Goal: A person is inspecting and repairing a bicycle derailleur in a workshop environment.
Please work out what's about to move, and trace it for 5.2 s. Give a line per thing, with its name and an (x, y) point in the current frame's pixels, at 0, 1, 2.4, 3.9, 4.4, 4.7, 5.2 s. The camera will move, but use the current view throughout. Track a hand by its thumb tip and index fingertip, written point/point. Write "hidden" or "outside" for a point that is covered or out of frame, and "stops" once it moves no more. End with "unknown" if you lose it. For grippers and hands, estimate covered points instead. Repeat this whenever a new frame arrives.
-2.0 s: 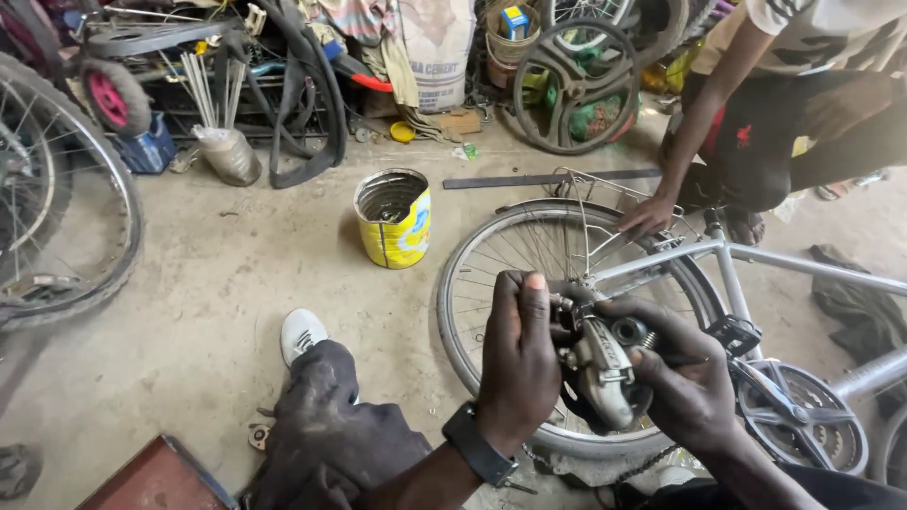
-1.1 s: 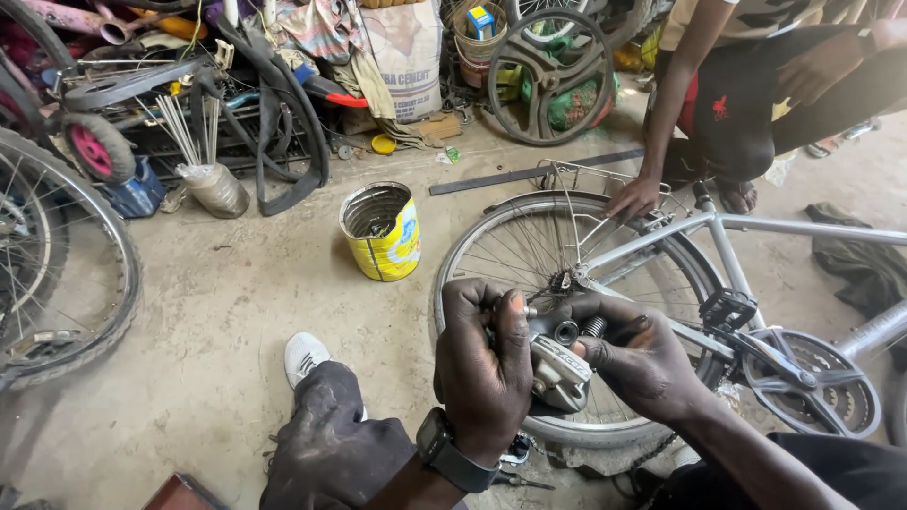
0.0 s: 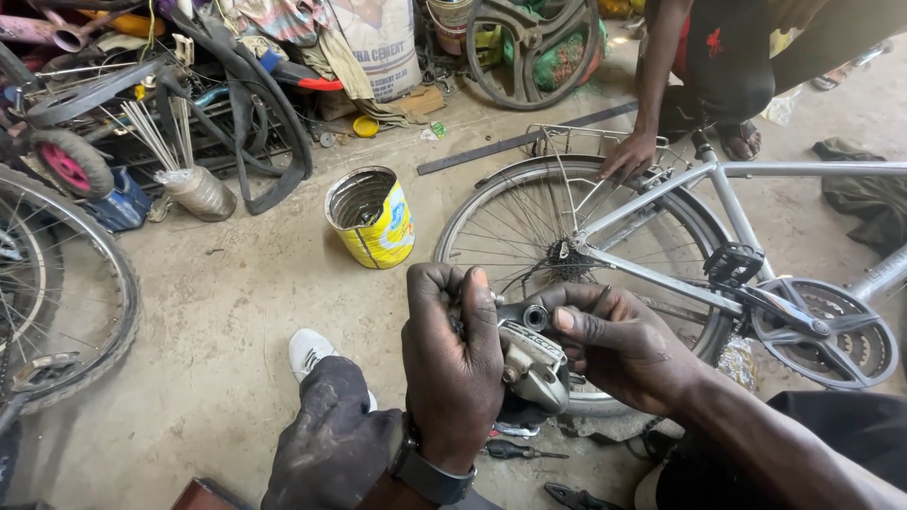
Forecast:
black and silver rear derailleur: (530, 361) (541, 355) (552, 296) (452, 297) (466, 292) (464, 293) (466, 299)
silver pivot bolt: (497, 299) hidden (531, 283) hidden hidden hidden hidden
small coil spring: hidden hidden (628, 301) hidden (542, 236) (538, 241) (538, 248)
left hand: (483, 283)/(472, 293) (510, 288)/(489, 294) (529, 311)/(518, 277) (415, 250)/(450, 257) (437, 248)/(470, 256) (439, 248)/(475, 257) (438, 262)/(469, 273)
right hand: (560, 323)/(537, 312) (555, 314)/(531, 323) (566, 297)/(569, 278) (544, 209)/(538, 214) (500, 257)/(489, 255) (491, 260)/(488, 262) (493, 260)/(489, 268)

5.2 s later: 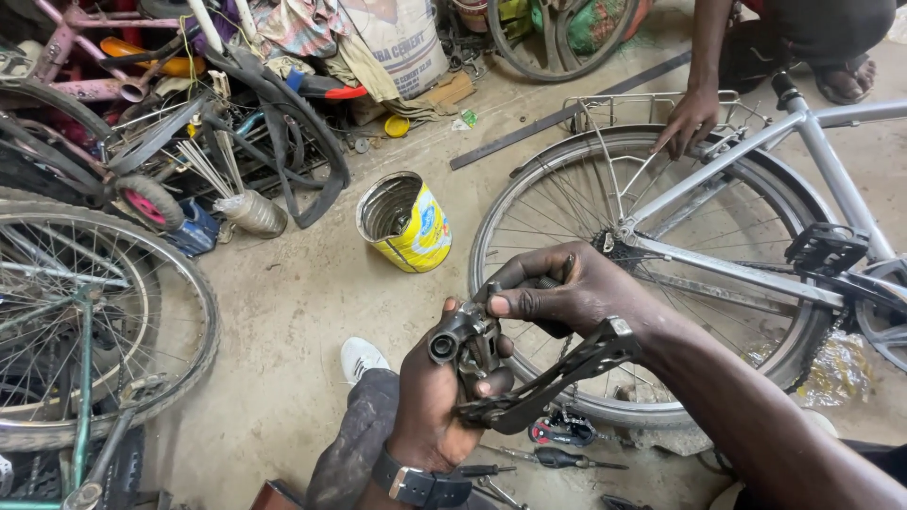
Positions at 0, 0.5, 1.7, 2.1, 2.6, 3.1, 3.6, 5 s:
black and silver rear derailleur: (476, 347) (482, 362) (425, 362) (421, 356) (414, 345) (375, 344) (404, 346) (377, 363)
thin metal hex key: hidden hidden hidden hidden hidden (379, 364) hidden (366, 388)
left hand: (446, 306)/(481, 315) (446, 312)/(480, 321) (391, 325)/(407, 337) (385, 326)/(401, 336) (372, 319)/(389, 328) (333, 313)/(357, 309) (354, 304)/(370, 312) (319, 329)/(345, 332)
right hand: (498, 307)/(497, 312) (509, 328)/(506, 330) (518, 438)/(525, 439) (539, 429)/(543, 431) (503, 375)/(509, 384) (403, 376)/(385, 356) (394, 372)/(395, 359) (392, 409)/(370, 379)

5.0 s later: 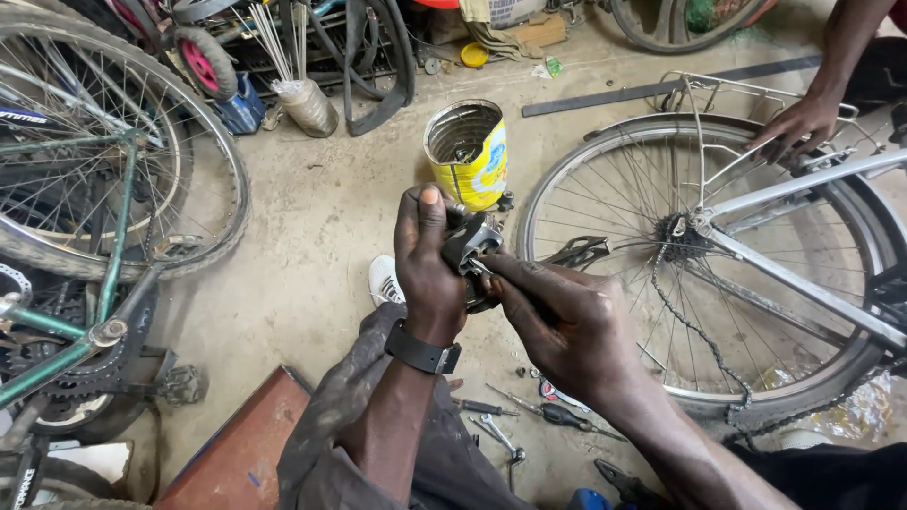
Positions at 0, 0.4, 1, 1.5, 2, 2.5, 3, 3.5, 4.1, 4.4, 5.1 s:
black and silver rear derailleur: (473, 252) (487, 265) (479, 261) (477, 267) (482, 267) (480, 269) (481, 263) (489, 268) (480, 272) stops
silver pivot bolt: (455, 208) (472, 228) (455, 233) (452, 240) (455, 243) (450, 241) (456, 241) (471, 245) (463, 248) (462, 247) hidden
thin metal hex key: (480, 266) (495, 278) (488, 281) (482, 288) (489, 286) (506, 275) (493, 279) (500, 290) (491, 296) (484, 300) (519, 254)
left hand: (423, 199)/(445, 211) (438, 213)/(463, 227) (420, 230)/(450, 236) (421, 233)/(451, 238) (418, 233)/(455, 242) (420, 234)/(448, 233) (431, 235)/(458, 233) (447, 234)/(474, 237) (438, 240)/(468, 236) (444, 238)/(469, 238) (424, 238)/(456, 230)
right hand: (502, 295)/(490, 256) (513, 284)/(502, 282) (497, 320)/(496, 280) (495, 327)/(497, 284) (496, 324)/(500, 283) (524, 309)/(513, 284) (519, 307)/(514, 301) (523, 317)/(524, 320) (515, 326)/(509, 308) (509, 330)/(511, 329) (526, 290)/(516, 261)

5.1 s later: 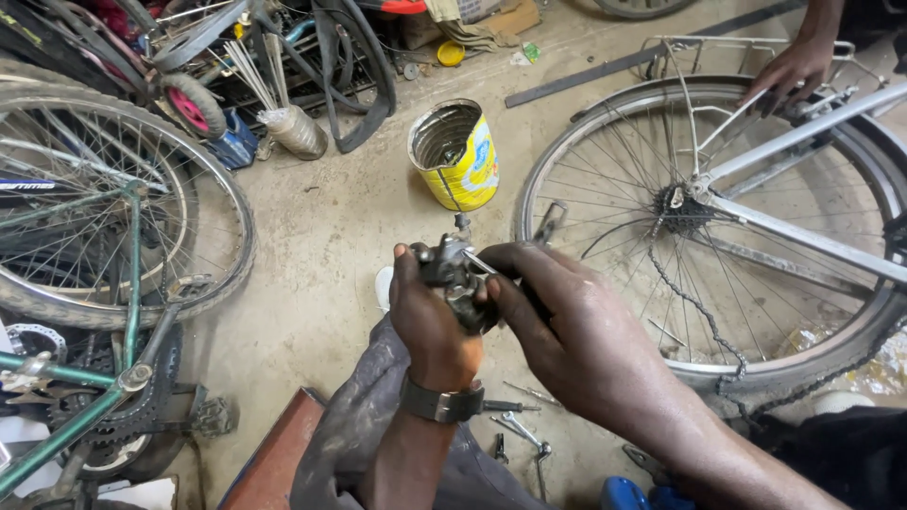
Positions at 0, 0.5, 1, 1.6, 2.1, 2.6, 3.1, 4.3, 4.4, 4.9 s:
black and silver rear derailleur: (456, 278) (477, 267) (479, 279) (509, 286) (488, 267) (490, 269) (490, 277) (495, 283) (497, 290) (534, 325)
silver pivot bolt: hidden hidden hidden hidden (442, 223) (450, 227) (449, 231) (448, 226) (450, 227) (507, 232)
thin metal hex key: (479, 262) (506, 261) (506, 268) (507, 260) (508, 252) (501, 249) (497, 250) (516, 245) (521, 236) hidden
left hand: (399, 253)/(432, 240) (422, 243)/(439, 256) (428, 242)/(430, 246) (446, 213)/(461, 234) (416, 208)/(421, 219) (426, 210)/(425, 221) (427, 210)/(429, 224) (417, 215)/(424, 219) (421, 215)/(436, 221) (482, 227)/(500, 220)
right hand: (489, 297)/(479, 269) (521, 233)/(508, 229) (503, 254)/(499, 238) (518, 276)/(511, 242) (521, 264)/(521, 245) (514, 257)/(520, 254) (511, 255)/(519, 254) (533, 250)/(538, 256) (544, 242)/(545, 245) (550, 240)/(538, 224)

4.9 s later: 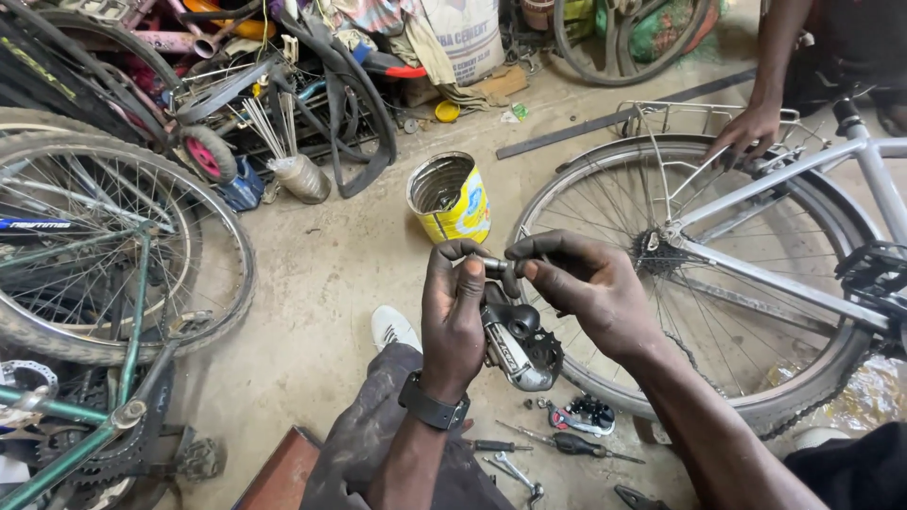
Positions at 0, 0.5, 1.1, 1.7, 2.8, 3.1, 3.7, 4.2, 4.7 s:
black and silver rear derailleur: (516, 344) (531, 361) (673, 295) hidden (891, 365) outside (708, 335) (543, 333) (497, 320)
silver pivot bolt: (492, 264) (511, 267) (707, 210) (899, 319) outside outside (753, 225) (565, 257) (522, 255)
left hand: (470, 259)/(486, 253) (500, 279)/(497, 259) (650, 237)/(646, 216) (799, 314)/(816, 306) (900, 294)/(899, 264) outside (740, 240)/(730, 232) (551, 262)/(552, 264) (509, 255)/(515, 264)
right hand: (528, 271)/(518, 257) (521, 273)/(523, 253) (880, 230)/(875, 198) outside outside outside (889, 258)/(870, 215) (587, 278)/(577, 271) (529, 354)/(528, 345)

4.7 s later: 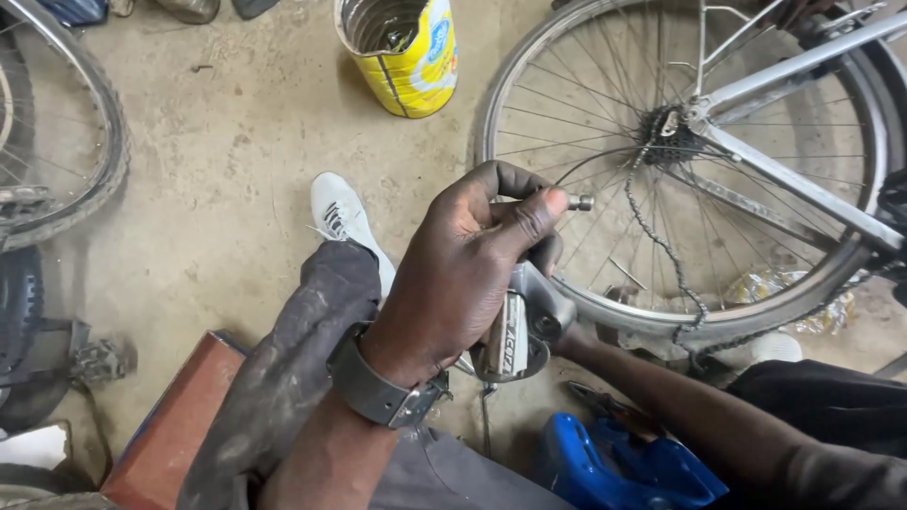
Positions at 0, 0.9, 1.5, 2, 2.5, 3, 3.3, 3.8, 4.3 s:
black and silver rear derailleur: (522, 323) (488, 315) (458, 308) (487, 332) (782, 403) outside (835, 377) (767, 352) (760, 333)
silver pivot bolt: (575, 203) (522, 179) (478, 165) (486, 157) (897, 214) outside outside (884, 186) (885, 192)
left hand: (553, 203)/(556, 214) (501, 190)/(504, 201) (449, 183)/(464, 185) (469, 188)/(487, 145) (852, 235)/(879, 198) outside outside (848, 180)/(863, 173) (830, 182)/(838, 175)
right hand: (515, 279)/(515, 267) (498, 336)/(498, 323) (468, 361)/(468, 339) (497, 246)/(496, 208) outside outside outside outside outside

